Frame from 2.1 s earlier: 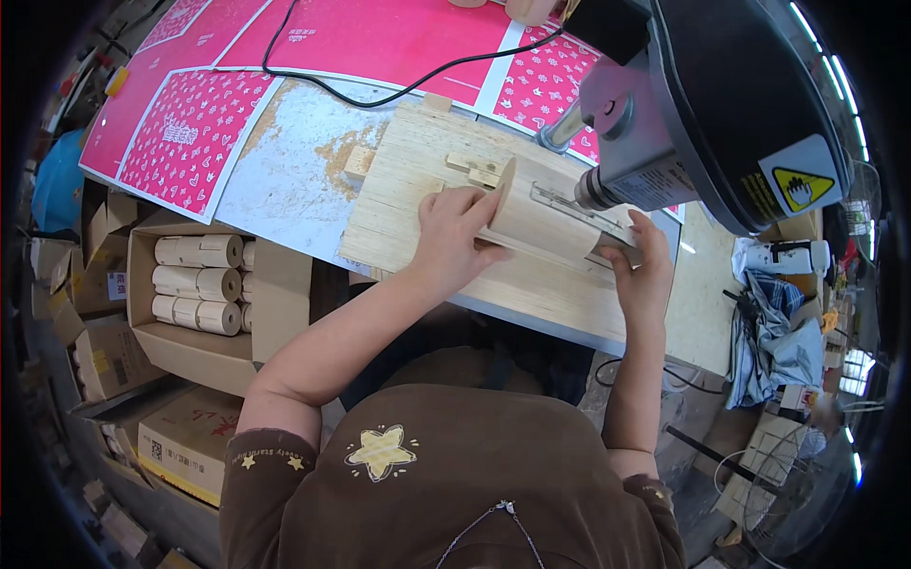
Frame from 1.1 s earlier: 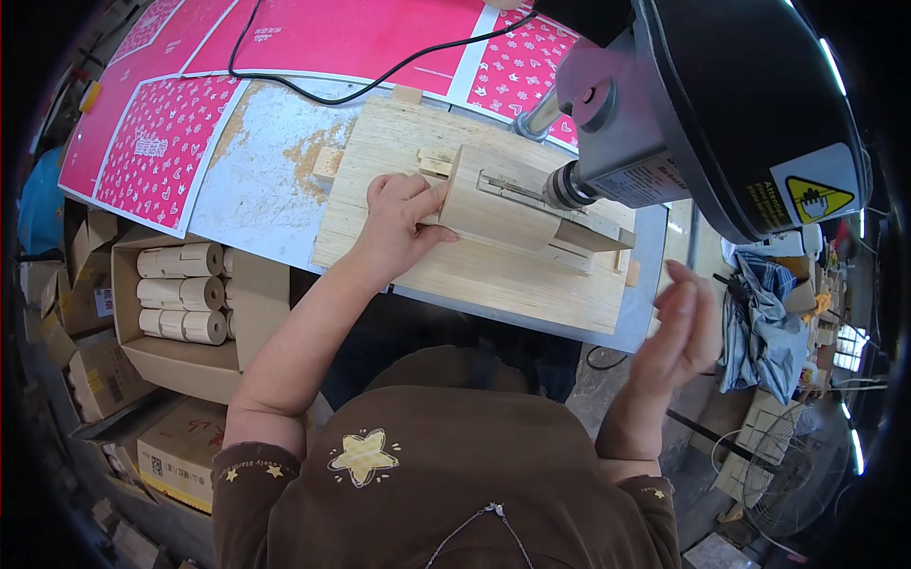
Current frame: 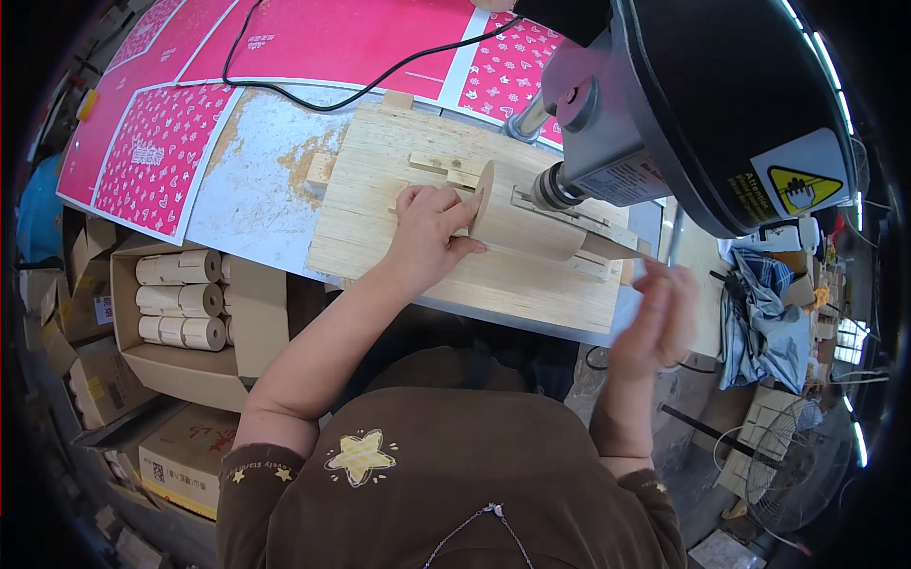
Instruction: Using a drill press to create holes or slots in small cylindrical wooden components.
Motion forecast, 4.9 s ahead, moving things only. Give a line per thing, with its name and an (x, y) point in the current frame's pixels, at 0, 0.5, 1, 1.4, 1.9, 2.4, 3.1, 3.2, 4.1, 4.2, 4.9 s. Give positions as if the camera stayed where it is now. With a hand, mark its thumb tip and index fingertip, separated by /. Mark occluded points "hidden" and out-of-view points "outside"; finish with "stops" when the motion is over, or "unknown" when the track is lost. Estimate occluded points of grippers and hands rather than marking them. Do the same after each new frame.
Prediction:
fluted wooden cylinder: (528, 213) (527, 214) (474, 222) (383, 251) (209, 270) (199, 331) hidden hidden hidden hidden hidden
fluted wooden cylinder: hidden hidden hidden hidden hidden hidden hidden hidden (709, 68) (709, 68) (652, 60)
wooden jig with slotted guide arm: (601, 239) (601, 239) (564, 251) (545, 278) (562, 271) (585, 252) (575, 273) (557, 270) (571, 263) stops
drill press feed lever with red knob: (666, 273) hidden hidden hidden hidden hidden hidden hidden (795, 127) stops
left hand: (476, 250)/(485, 199) (489, 251)/(488, 200) (434, 248)/(430, 217) (353, 232)/(346, 241) (216, 266)/(227, 259) (205, 325)/(195, 327) (242, 328)/(242, 305) (247, 328)/(245, 316) (203, 312)/(195, 303) (194, 313)/(188, 305) (108, 387)/(105, 380)
right hand: (651, 279)/(646, 260) (812, 178)/(799, 149) (594, 266)/(603, 249) (585, 292)/(593, 267) (603, 284)/(608, 260) (627, 269)/(631, 244) (614, 296)/(623, 270) (599, 293)/(607, 268) (626, 260)/(632, 224) (684, 163)/(693, 146) (636, 56)/(671, 53)

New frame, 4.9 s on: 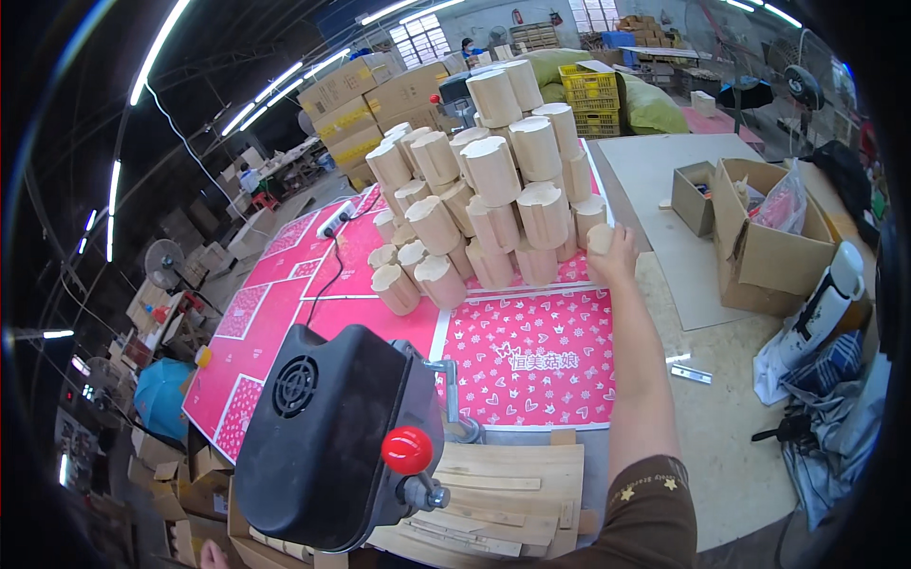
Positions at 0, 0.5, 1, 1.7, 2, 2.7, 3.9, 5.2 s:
fluted wooden cylinder: (602, 249) outside (319, 527) (399, 529) (412, 530) (419, 496) (444, 503) (422, 509)
wooden jig with slotted guide arm: (463, 535) (463, 535) (463, 535) (480, 534) (506, 530) (499, 501) (526, 509) (493, 520)
left hand: (209, 540)/(208, 536) (281, 566)/(284, 527) (303, 512)/(298, 479) (390, 506)/(392, 487) (421, 538)/(412, 502) (425, 514)/(413, 483) (450, 516)/(438, 482) (423, 516)/(416, 498)
right hand: (591, 255)/(619, 220) outside/(667, 525) (500, 541)/(502, 514) (515, 539)/(513, 523) (524, 532)/(526, 517) (528, 448)/(558, 386) (454, 395)/(446, 384) (515, 521)/(515, 507)

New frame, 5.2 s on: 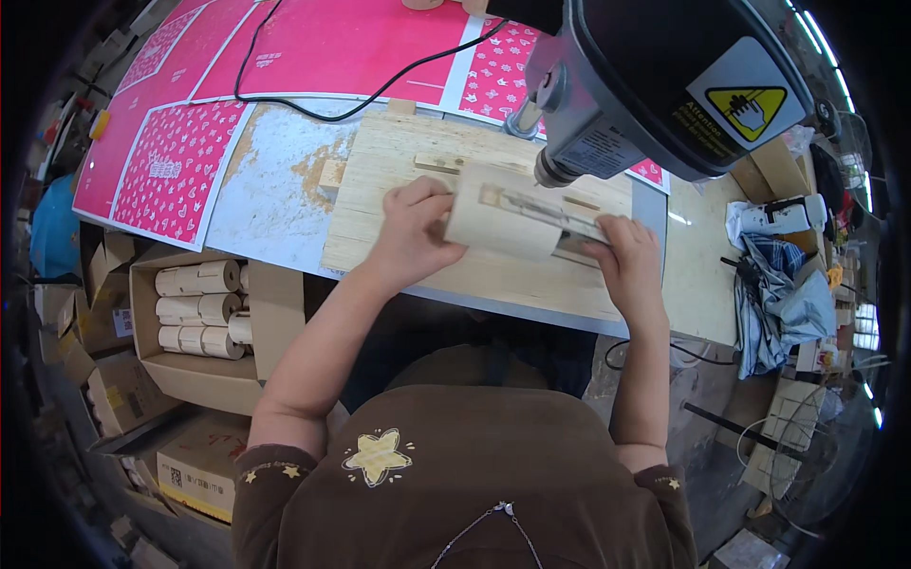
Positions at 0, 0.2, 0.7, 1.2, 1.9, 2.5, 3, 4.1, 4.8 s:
fluted wooden cylinder: (505, 212) (399, 227) (436, 236) (505, 236) (499, 198) (496, 199) (531, 208) (494, 209) (431, 249)
wooden jig with slotted guide arm: (578, 238) (565, 246) (556, 253) (574, 252) (578, 221) (574, 224) (604, 230) (570, 238) (553, 263)
left hand: (460, 238)/(459, 208) (364, 259)/(352, 233) (407, 213)/(396, 232) (477, 266)/(455, 236) (453, 232)/(455, 196) (452, 234)/(446, 205) (485, 239)/(480, 206) (457, 241)/(453, 209) (405, 230)/(386, 250)
right hand: (591, 245)/(600, 225) (598, 257)/(605, 237) (590, 265)/(595, 243) (579, 261)/(583, 235) (787, 124)/(797, 104) (609, 235)/(612, 216) (776, 120)/(777, 100) (596, 245)/(607, 224) (594, 272)/(600, 250)

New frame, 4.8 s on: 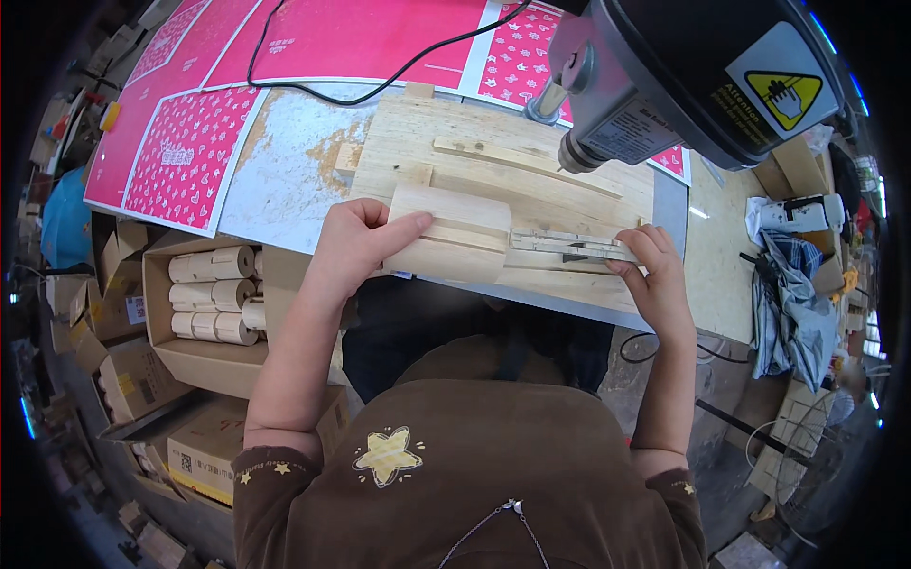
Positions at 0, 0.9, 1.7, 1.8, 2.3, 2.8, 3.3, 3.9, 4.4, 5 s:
fluted wooden cylinder: (448, 235) (514, 184) (517, 183) (516, 184) (551, 195) (550, 193) (550, 190) (216, 267) (261, 272) (272, 272)
wooden jig with slotted guide arm: (574, 252) (594, 210) (595, 210) (596, 210) (626, 219) (626, 217) (623, 216) (589, 253) (621, 253) (623, 248)
drill press feed lever with red knob: hidden hidden (665, 228) (684, 244) (781, 218) (753, 241) hidden hidden hidden hidden
left hand: (422, 215)/(402, 235) (471, 223)/(468, 183) (469, 223)/(471, 185) (468, 221)/(470, 181) (504, 232)/(508, 180) (503, 229)/(506, 180) (511, 226)/(502, 191) (199, 287)/(194, 274) (250, 270)/(242, 268) (297, 271)/(291, 262)
right hand: (615, 263)/(622, 241) (649, 199)/(681, 160) (640, 231)/(643, 212) (666, 244)/(665, 229) (800, 182)/(780, 181) (767, 213)/(754, 205) (630, 226)/(634, 199) (628, 275)/(630, 254) (650, 272)/(651, 247) (642, 272)/(643, 248)

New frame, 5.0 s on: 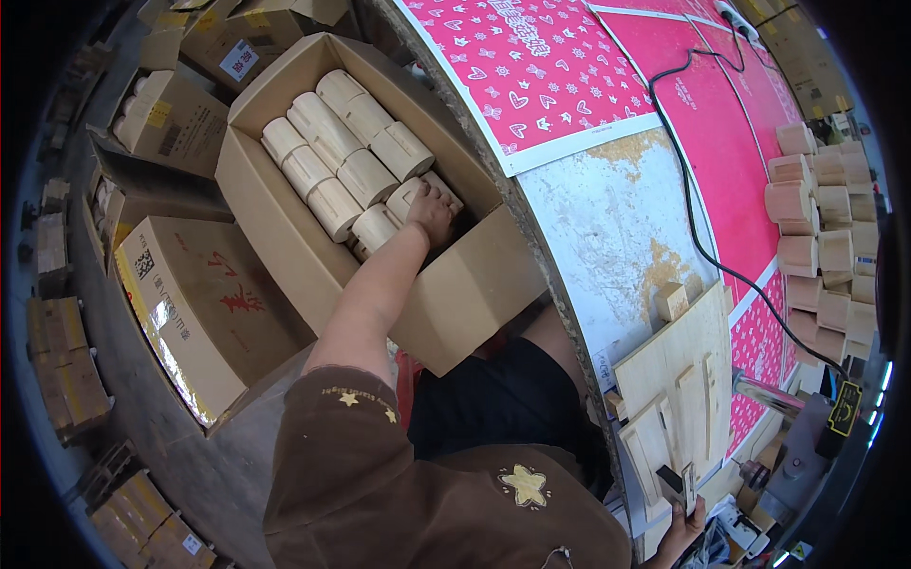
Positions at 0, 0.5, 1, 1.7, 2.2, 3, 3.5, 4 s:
fluted wooden cylinder: (790, 203) (790, 203) (790, 203) (774, 195) (703, 418) (675, 468) (707, 432) (702, 422)
wooden jig with slotted guide arm: (679, 484) (652, 481) (656, 475) (610, 471) (657, 466) (673, 485) (705, 465) (700, 465)
left hand: (447, 228)/(446, 211) (418, 226)/(406, 207) (662, 29)/(662, 2) (765, 200)/(765, 166) (702, 396)/(711, 369) (718, 417)/(711, 406) (659, 440)/(696, 399) (657, 411)/(692, 393)
right hand: (675, 505)/(687, 494) (657, 511)/(674, 498) (663, 505)/(678, 497) (624, 501)/(637, 493) (659, 501)/(677, 492) (668, 494)/(684, 487) (697, 466)/(716, 459) (814, 512)/(825, 498)

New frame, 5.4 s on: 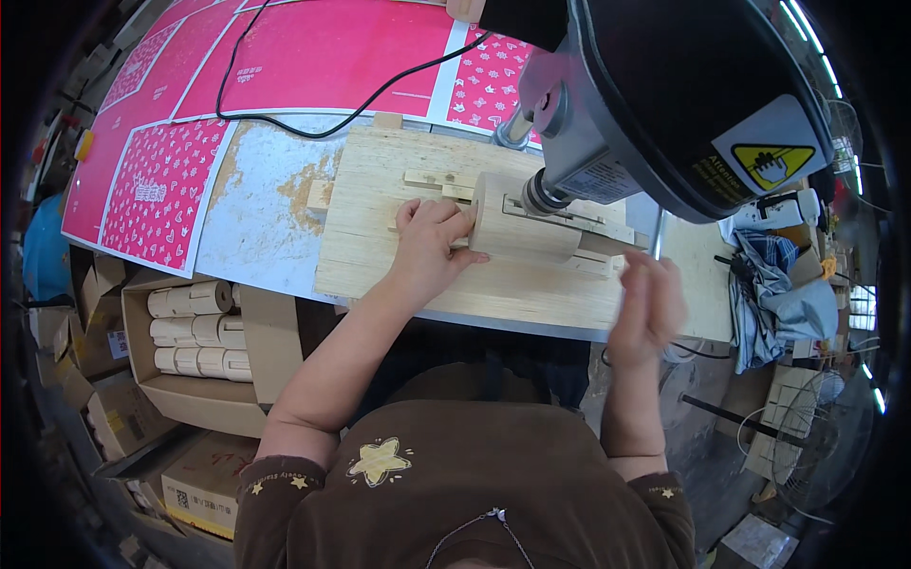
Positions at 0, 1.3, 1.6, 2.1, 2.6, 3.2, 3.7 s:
fluted wooden cylinder: (527, 220) (407, 263) (497, 263) (491, 212) (491, 208) (489, 209) (525, 217)
wooden jig with slotted guide arm: (598, 242) (540, 276) (564, 273) (561, 230) (570, 235) (568, 234) (599, 240)
drill press feed lever with red knob: (652, 270) hidden hidden hidden hidden (638, 253) hidden
left hand: (480, 262)/(483, 215) (376, 245)/(360, 264) (471, 277)/(450, 264) (454, 254)/(446, 193) (449, 253)/(445, 196) (447, 255)/(444, 200) (484, 257)/(475, 202)
right hand: (631, 271)/(627, 255) (578, 283)/(587, 261) (570, 282)/(578, 257) (569, 234)/(575, 202) (776, 104)/(770, 101) (618, 252)/(616, 234) (768, 113)/(757, 121)

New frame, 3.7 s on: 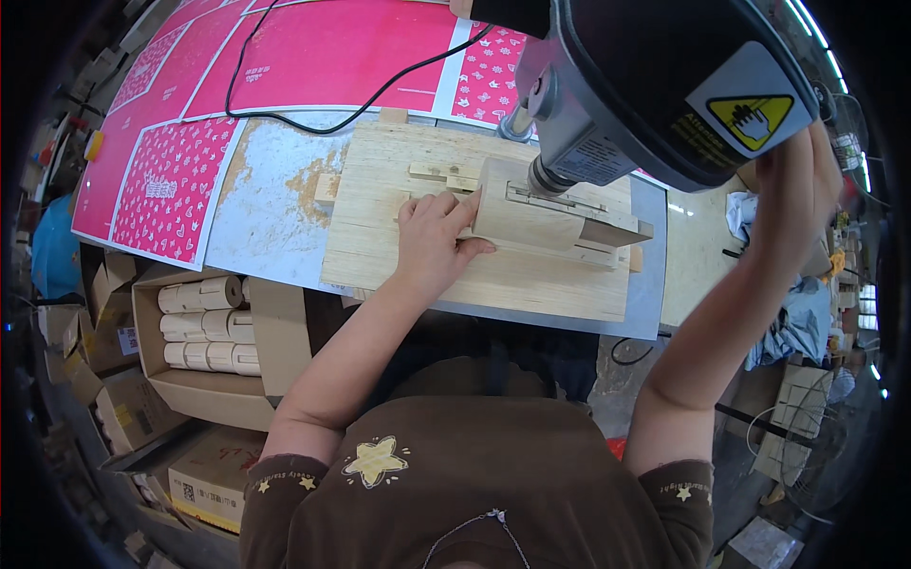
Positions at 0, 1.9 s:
fluted wooden cylinder: (530, 208) (444, 243)
wooden jig with slotted guide arm: (604, 230) (562, 257)
left hand: (489, 248)/(479, 194) (419, 224)/(404, 245)
right hand: (766, 92)/(757, 102) (593, 267)/(600, 242)

